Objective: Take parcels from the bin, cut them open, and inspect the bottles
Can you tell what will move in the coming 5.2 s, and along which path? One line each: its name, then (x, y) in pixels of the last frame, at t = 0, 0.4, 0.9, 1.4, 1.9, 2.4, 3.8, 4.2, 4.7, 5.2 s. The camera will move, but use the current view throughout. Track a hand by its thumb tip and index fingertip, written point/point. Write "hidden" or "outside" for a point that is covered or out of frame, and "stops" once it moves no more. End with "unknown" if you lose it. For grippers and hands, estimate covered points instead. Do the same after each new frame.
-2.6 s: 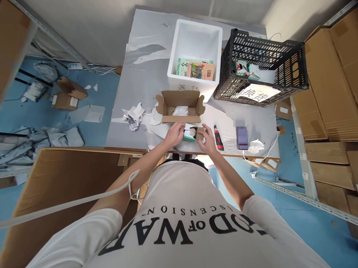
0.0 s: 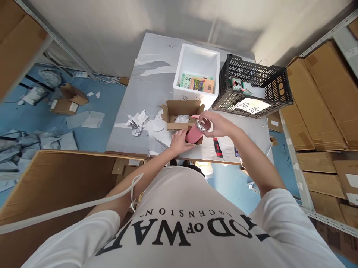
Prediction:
pink bottle with silver lid: (196, 132) (205, 126) (208, 125) (210, 125) (210, 122) (213, 124) (215, 118) (214, 116) (213, 114) (213, 121)
green product box: (194, 143) (190, 142) (189, 136) (189, 136) (189, 136) (189, 136) (189, 136) (189, 136) (190, 137) (191, 139)
left hand: (194, 147)/(188, 130) (197, 150)/(189, 127) (199, 150)/(205, 139) (210, 147)/(204, 138) (207, 142)/(199, 136) (202, 137)/(202, 135) (214, 140)/(206, 130) (211, 133)/(205, 130) (201, 122)/(211, 128) (196, 144)/(193, 132)
right hand: (204, 132)/(199, 125) (213, 117)/(215, 106) (225, 107)/(215, 102) (220, 106)/(217, 103) (222, 104)/(218, 101) (223, 106)/(219, 102) (227, 102)/(219, 97) (228, 98)/(216, 97) (228, 98)/(222, 96) (227, 121)/(232, 113)

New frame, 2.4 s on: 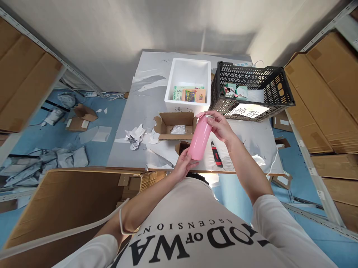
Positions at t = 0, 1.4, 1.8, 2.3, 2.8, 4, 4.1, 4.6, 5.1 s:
pink bottle with silver lid: (201, 138) (203, 131) (202, 129) (200, 127) (202, 134) (187, 150) (187, 151) (188, 151) hidden
left hand: (191, 153)/(193, 149) (203, 154)/(197, 143) (199, 147)/(196, 143) (190, 136)/(202, 141) (189, 157)/(186, 145) (189, 160)/(187, 142) (189, 160)/(187, 143) (188, 159)/(188, 143) (186, 157)/(177, 143)
right hand: (207, 120)/(205, 115) (211, 115)/(206, 109) (213, 111)/(204, 108) (213, 111)/(210, 107) (216, 133)/(222, 124) (193, 156)/(187, 152) (194, 154)/(188, 153) (192, 155)/(190, 151) (195, 156)/(189, 154)

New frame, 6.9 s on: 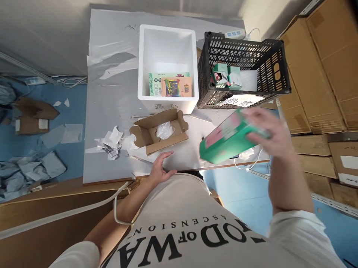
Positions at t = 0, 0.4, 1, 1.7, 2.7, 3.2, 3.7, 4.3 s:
green product box: (229, 138) (287, 64) (254, 87) (255, 84) stops
brown cardboard parcel box: (161, 131) (161, 131) (161, 131) (160, 133) (177, 146) stops
red and black utility knife: (206, 150) (206, 150) (206, 150) (206, 150) (206, 150) (206, 150) (201, 144) (193, 138)
left hand: (177, 170)/(172, 155) (173, 157)/(172, 153) (167, 150)/(165, 147) (154, 157)/(147, 151) (158, 163)/(158, 155) (158, 154)/(156, 157) (167, 158)/(158, 151) (170, 164)/(175, 158)
right hand: (245, 136)/(235, 127) (286, 59)/(312, 47) (260, 76)/(265, 82) (199, 130)/(199, 121) (199, 155)/(197, 152) (196, 152)/(197, 153) unknown

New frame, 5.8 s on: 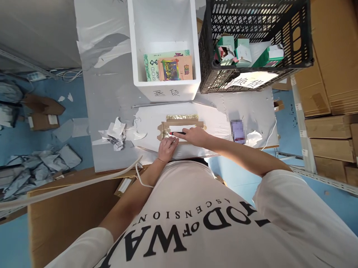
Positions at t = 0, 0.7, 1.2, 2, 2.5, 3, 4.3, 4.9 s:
red and black utility knife: (180, 133) (214, 135) (219, 136) (212, 141) (214, 142) (214, 149) (205, 118) (208, 137)
left hand: (175, 145)/(179, 140) (176, 145)/(179, 140) (184, 148)/(179, 139) (190, 145)/(185, 121) (190, 145)/(184, 121) (189, 146)/(185, 121) (181, 146)/(177, 146) (184, 148)/(168, 131)
right hand: (187, 137)/(174, 134) (223, 137)/(206, 134) (225, 141)/(222, 131) (216, 146)/(213, 136) (218, 148)/(212, 138) (219, 155)/(213, 145) (205, 120)/(205, 118) (201, 146)/(206, 139)

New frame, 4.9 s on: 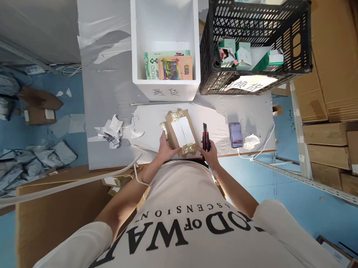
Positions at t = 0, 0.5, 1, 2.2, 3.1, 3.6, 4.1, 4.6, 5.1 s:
red and black utility knife: (205, 138) (206, 137) hidden (210, 147) (211, 155) (221, 139) (213, 135) (218, 140) (218, 140)
left hand: (181, 149)/(165, 130) (170, 121)/(166, 114) (177, 140)/(174, 121) (183, 146)/(176, 121) (183, 147)/(176, 122) (182, 142)/(175, 121) (175, 143)/(176, 135) (175, 144)/(180, 141) (173, 146)/(181, 142)

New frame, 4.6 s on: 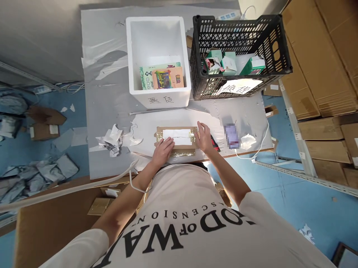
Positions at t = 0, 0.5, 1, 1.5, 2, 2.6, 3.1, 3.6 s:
left hand: (171, 148)/(176, 144) (170, 149)/(178, 145) (170, 149)/(177, 145) (170, 149)/(177, 145) (171, 148)/(176, 146) (170, 149)/(169, 133) (162, 152)/(166, 132) (166, 148)/(166, 147)
right hand: (196, 133)/(197, 122) (184, 137)/(184, 124) (185, 137)/(181, 128) (186, 136)/(180, 131) (185, 127)/(182, 124) (185, 147)/(179, 140) (191, 144)/(186, 144) (198, 146)/(192, 145)

